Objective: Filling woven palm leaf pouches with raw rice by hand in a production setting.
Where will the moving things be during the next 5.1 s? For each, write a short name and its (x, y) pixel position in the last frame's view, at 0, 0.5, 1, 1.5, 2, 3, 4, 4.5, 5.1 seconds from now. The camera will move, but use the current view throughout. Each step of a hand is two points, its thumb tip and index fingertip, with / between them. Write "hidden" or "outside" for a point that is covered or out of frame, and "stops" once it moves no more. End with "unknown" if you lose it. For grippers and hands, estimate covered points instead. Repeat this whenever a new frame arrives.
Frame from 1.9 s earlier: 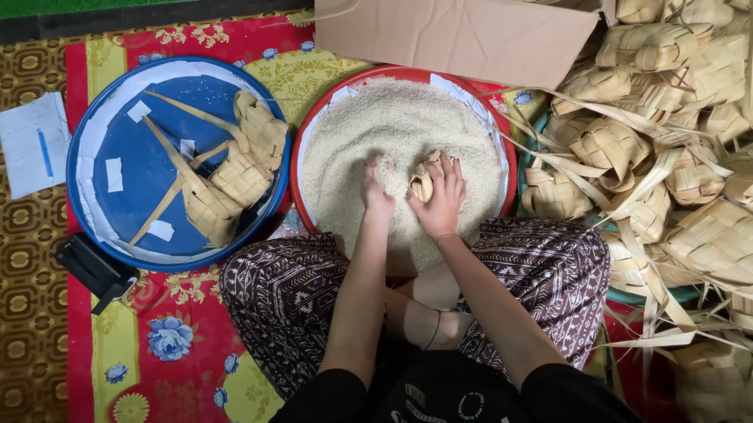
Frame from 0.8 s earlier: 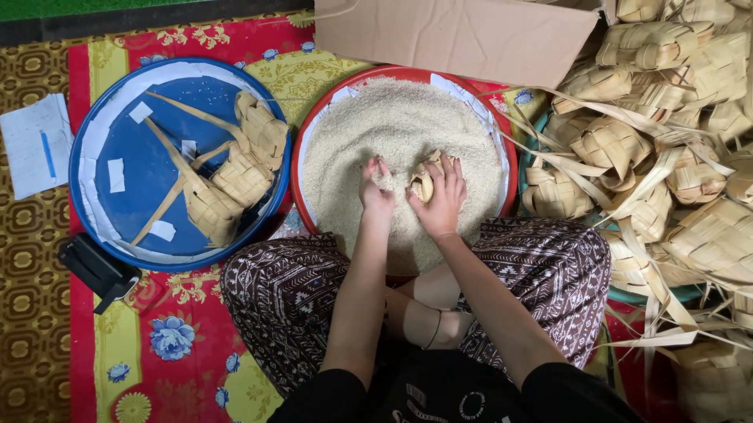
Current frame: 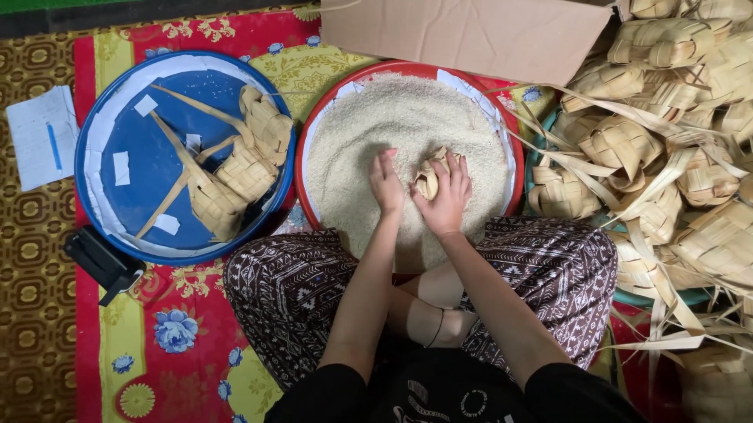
left hand: (384, 154)/(396, 151) (361, 150)/(381, 141) (411, 149)/(420, 145) (373, 166)/(385, 155) (397, 141)/(415, 135) (372, 159)/(380, 148) (401, 158)/(410, 158) (380, 147)/(399, 136) (395, 158)/(397, 153)

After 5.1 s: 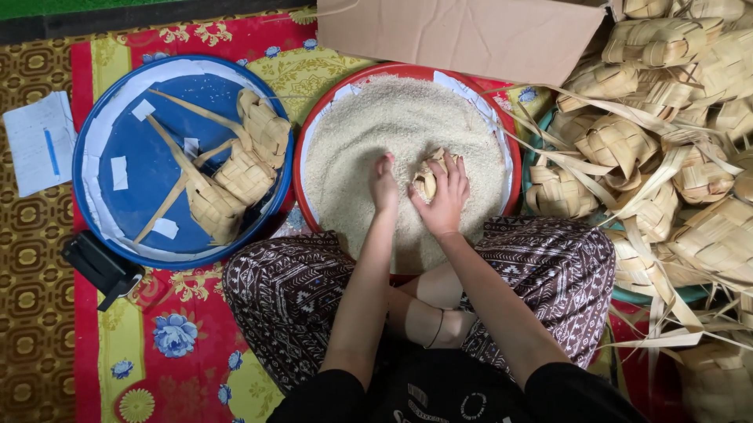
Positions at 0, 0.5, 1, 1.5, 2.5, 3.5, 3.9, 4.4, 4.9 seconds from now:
left hand: (388, 159)/(390, 153) (368, 150)/(386, 143) (371, 149)/(381, 147) (362, 160)/(378, 153) (371, 173)/(383, 161) (380, 161)/(392, 158) (377, 136)/(402, 135) (372, 152)/(381, 147) (360, 143)/(379, 138)

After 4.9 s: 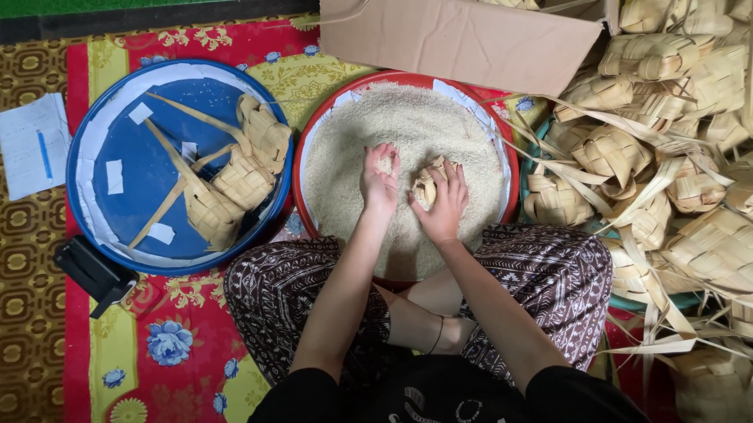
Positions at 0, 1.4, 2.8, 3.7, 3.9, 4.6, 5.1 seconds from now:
left hand: (363, 149)/(382, 144) (396, 142)/(423, 143) (426, 153)/(442, 152) (386, 142)/(409, 140) (425, 148)/(447, 147) (375, 168)/(390, 160) (414, 153)/(433, 159)

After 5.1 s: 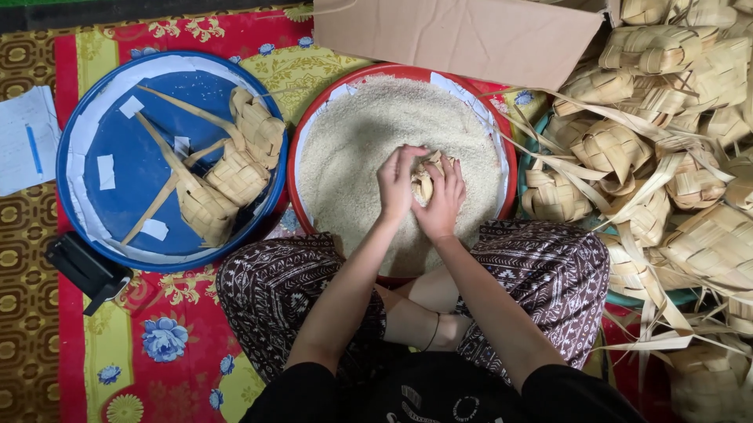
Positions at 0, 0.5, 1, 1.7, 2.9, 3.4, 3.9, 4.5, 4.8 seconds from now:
left hand: (408, 147)/(427, 153) (382, 148)/(395, 147) (367, 150)/(379, 146) (384, 145)/(396, 147) (390, 146)/(403, 146) (379, 157)/(386, 149) (421, 169)/(434, 160) (420, 182)/(421, 177) (429, 178)/(427, 175)
right hand: (404, 191)/(424, 164) (402, 189)/(424, 164) (402, 189)/(424, 163) (403, 190)/(424, 163) (405, 191)/(425, 164) (406, 189)/(425, 164) (406, 193)/(426, 165) (405, 203)/(427, 158) (421, 201)/(456, 158)

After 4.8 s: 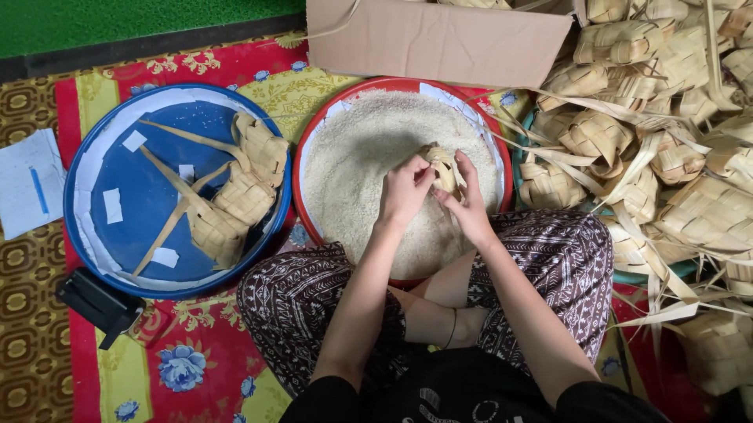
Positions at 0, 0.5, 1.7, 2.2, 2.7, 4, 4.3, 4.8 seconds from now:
small woven palm leaf pouch: (440, 173) (438, 185) (438, 192) (429, 142) (434, 116) (220, 136) (229, 178) (244, 187)
left hand: (434, 171)/(432, 169) (425, 178)/(413, 170) (433, 173)/(434, 165) (416, 129)/(425, 126) (413, 113)/(427, 120) (170, 90)/(213, 103) (201, 139)/(209, 145) (226, 183)/(222, 153)
right hand: (430, 191)/(457, 149) (432, 220)/(449, 192) (428, 169)/(430, 164) (491, 217)/(476, 211) (495, 211)/(477, 207) (483, 214)/(474, 206) (481, 213)/(472, 206) (492, 221)/(483, 210)

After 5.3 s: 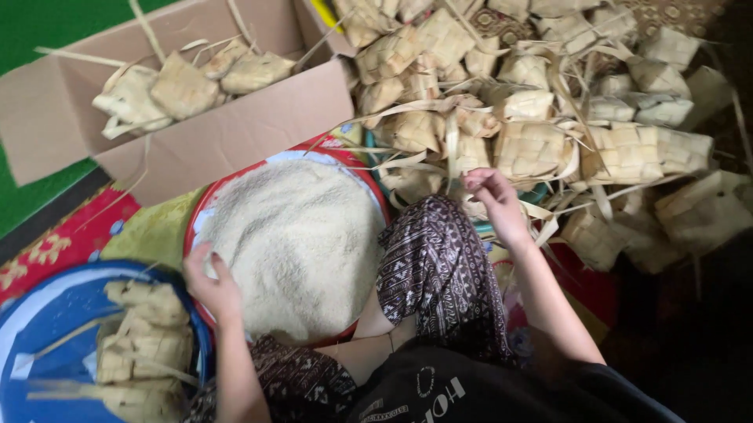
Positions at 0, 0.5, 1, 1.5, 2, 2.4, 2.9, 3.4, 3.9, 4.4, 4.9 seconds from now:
large woven palm leaf pouch: (621, 154) (621, 154) (623, 138) (610, 142) (715, 86) (394, 184) (312, 262) (306, 273) (319, 272) (316, 270) (303, 268)
left hand: (211, 256)/(206, 247) (214, 271)/(214, 264) (218, 271)/(216, 263) (217, 269)/(217, 261) (217, 265)/(217, 257) (228, 252)/(225, 244) (280, 267)/(272, 252) (287, 271)/(289, 263) (323, 268)/(327, 264) (321, 266)/(315, 257) (303, 263)/(285, 249)
right hand: (473, 186)/(468, 179) (594, 168)/(590, 166) (615, 137)/(664, 130) (609, 143)/(651, 138) (719, 110)/(747, 95) (414, 176)/(402, 173) (335, 245)/(330, 244) (335, 254)/(327, 254) (327, 244)/(321, 242) (334, 268)/(345, 271) (328, 291)/(337, 290)

